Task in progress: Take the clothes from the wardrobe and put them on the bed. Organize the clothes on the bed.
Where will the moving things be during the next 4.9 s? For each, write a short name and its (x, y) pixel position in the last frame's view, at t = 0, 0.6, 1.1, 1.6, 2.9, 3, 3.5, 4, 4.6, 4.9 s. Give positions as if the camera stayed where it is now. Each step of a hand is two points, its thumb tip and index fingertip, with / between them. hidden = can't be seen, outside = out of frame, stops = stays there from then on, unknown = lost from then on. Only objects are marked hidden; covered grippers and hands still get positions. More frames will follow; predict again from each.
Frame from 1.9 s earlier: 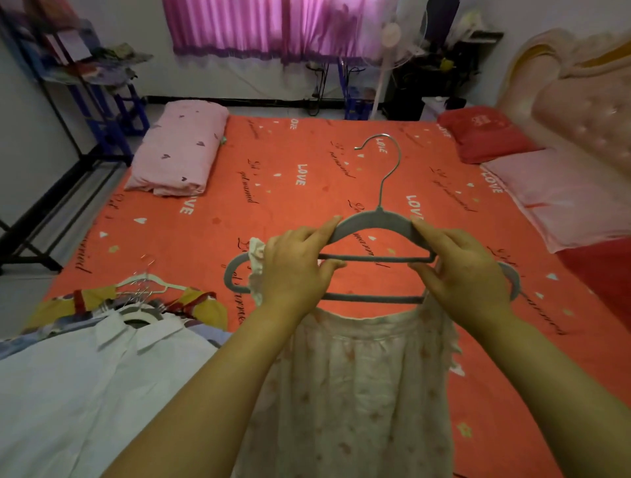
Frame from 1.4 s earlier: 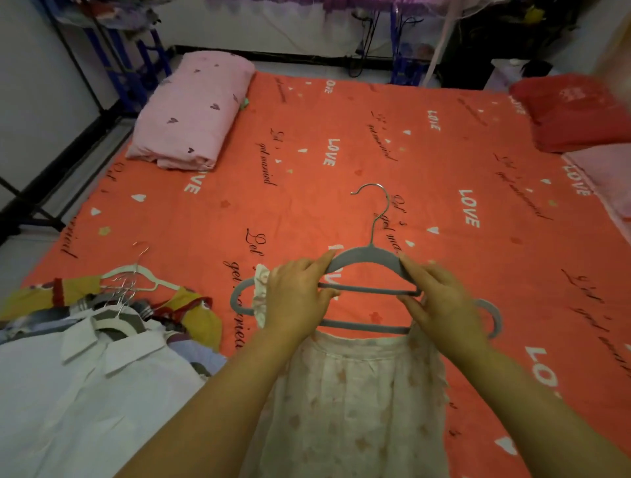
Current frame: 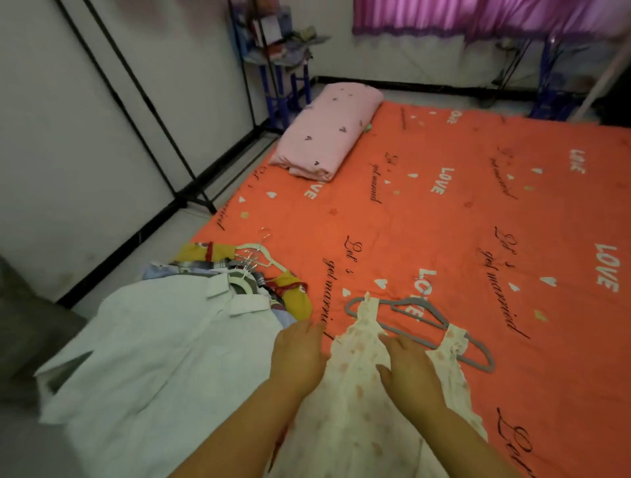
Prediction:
white button-up shirt on hanger: (163, 375) (163, 375) (205, 356) (194, 349) hidden hidden hidden outside outside outside
left hand: (328, 345)/(324, 316) (199, 317)/(197, 292) (184, 296)/(186, 278) (182, 286)/(182, 263) unknown
right hand: (375, 356)/(377, 324) (252, 321)/(257, 300) (237, 284)/(236, 277) (214, 289)/(213, 284) unknown

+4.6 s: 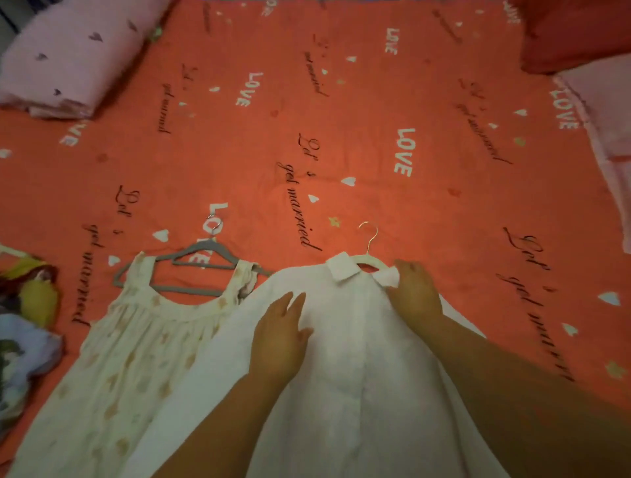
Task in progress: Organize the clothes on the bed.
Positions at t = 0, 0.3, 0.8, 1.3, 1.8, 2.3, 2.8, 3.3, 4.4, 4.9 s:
white button-up shirt on hanger: (355, 394) (351, 403) (351, 403) (349, 412) (351, 426) (347, 441) (369, 444) (334, 440) stops
left hand: (311, 318)/(301, 282) (270, 410)/(264, 371) (224, 446)/(222, 398) (185, 470)/(194, 458) outside/(174, 459) outside outside outside outside outside
right hand: (386, 284)/(394, 260) (419, 433)/(418, 398) outside outside outside outside outside outside outside outside

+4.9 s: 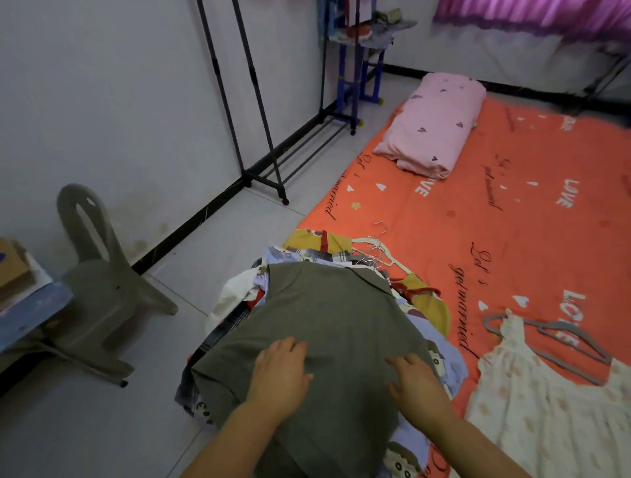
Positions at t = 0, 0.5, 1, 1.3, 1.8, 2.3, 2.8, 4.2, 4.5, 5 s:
olive green collared shirt on hanger: (330, 360) (330, 360) (338, 347) (333, 337) (373, 377) outside hidden hidden hidden outside
left hand: (316, 364)/(310, 333) (329, 311)/(329, 295) (330, 308)/(333, 291) (333, 278)/(337, 256) (391, 319)/(422, 280) unknown
right hand: (384, 376)/(382, 352) (382, 312)/(391, 302) (375, 299)/(389, 288) (376, 291)/(384, 279) (447, 366)/(471, 338) unknown

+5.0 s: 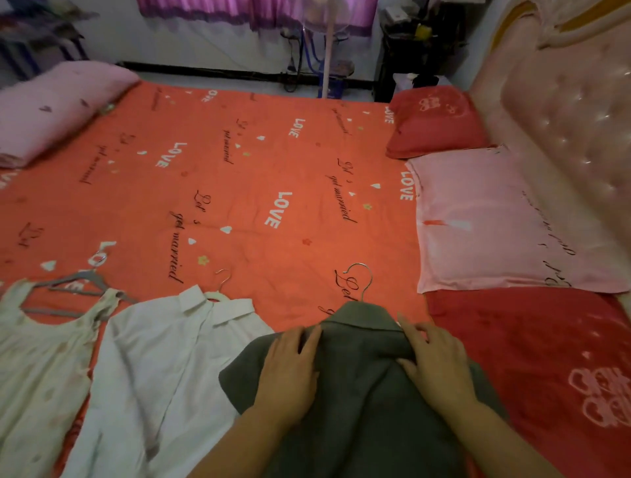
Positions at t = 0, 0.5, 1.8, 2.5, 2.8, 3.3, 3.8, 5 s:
olive green collared shirt on hanger: (360, 414) (343, 422) hidden hidden hidden hidden hidden hidden
left hand: (322, 358)/(319, 315) (319, 399)/(311, 356) unknown
right hand: (400, 380)/(400, 324) (366, 402)/(368, 359) unknown

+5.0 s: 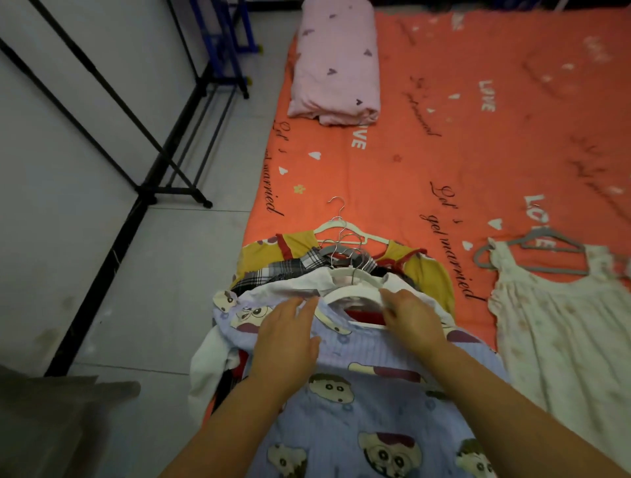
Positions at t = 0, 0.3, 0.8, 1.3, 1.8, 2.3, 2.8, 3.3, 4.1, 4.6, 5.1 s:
lavender cartoon-print T-shirt on hanger: (360, 404) (365, 442) outside outside hidden outside outside outside (602, 361) stops
left hand: (324, 323)/(317, 281) (338, 375)/(332, 322) outside/(408, 477) unknown
right hand: (384, 299)/(381, 296) (419, 343)/(415, 328) outside unknown

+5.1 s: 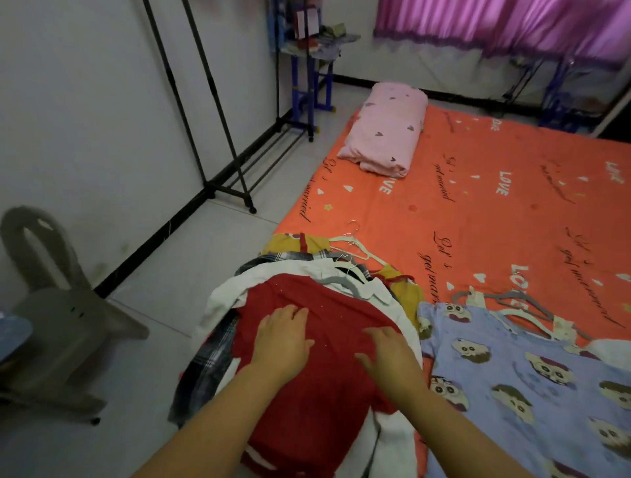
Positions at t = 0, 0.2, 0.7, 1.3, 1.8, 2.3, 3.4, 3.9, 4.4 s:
dark red top on hanger: (315, 379) (315, 379) (315, 379) (317, 367) (313, 355) (331, 405) hidden hidden hidden
left hand: (316, 331)/(307, 297) (289, 323)/(283, 291) (295, 293)/(293, 269) (316, 291)/(314, 274) (315, 276)/(317, 256) (358, 322)/(375, 296) unknown
right hand: (355, 351)/(362, 325) (340, 347)/(348, 324) (337, 305)/(345, 293) (350, 289)/(350, 283) (340, 287)/(338, 285) (380, 342)/(385, 336) unknown

